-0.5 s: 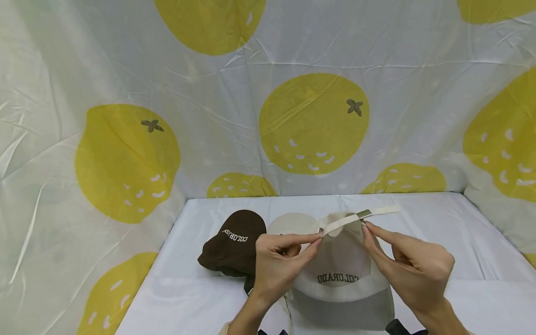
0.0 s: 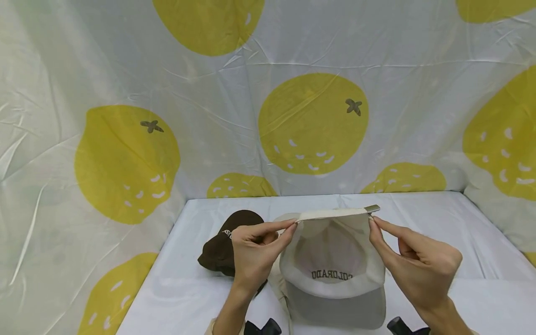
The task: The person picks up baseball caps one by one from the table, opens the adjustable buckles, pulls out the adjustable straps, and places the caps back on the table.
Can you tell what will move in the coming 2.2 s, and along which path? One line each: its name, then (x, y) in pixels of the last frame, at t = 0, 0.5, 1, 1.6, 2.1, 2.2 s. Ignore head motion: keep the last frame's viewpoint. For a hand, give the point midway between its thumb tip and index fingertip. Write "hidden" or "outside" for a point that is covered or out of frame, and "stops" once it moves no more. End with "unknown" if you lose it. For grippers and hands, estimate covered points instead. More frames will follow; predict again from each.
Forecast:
cream baseball cap: (333, 269) (331, 261) (331, 261) (332, 264) (344, 261) (352, 256)
left hand: (290, 226) (281, 218) (283, 218) (288, 218) (304, 209) (309, 204)
right hand: (373, 223) (372, 220) (373, 217) (369, 217) (380, 208) (383, 201)

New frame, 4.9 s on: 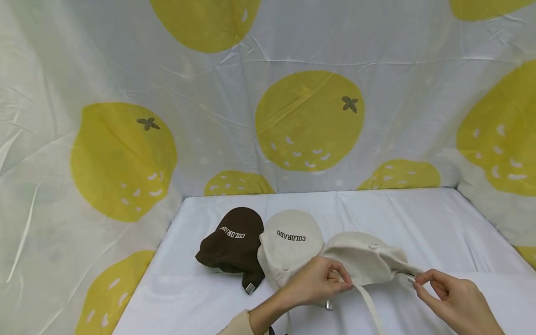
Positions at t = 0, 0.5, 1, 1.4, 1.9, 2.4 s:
cream baseball cap: (362, 258) (363, 245) (361, 238) (360, 241) (360, 247) (361, 251)
left hand: (346, 290) (343, 275) (345, 272) (346, 280) (341, 293) (290, 281)
right hand: (411, 287) (405, 271) (403, 263) (401, 273) (403, 285) (403, 270)

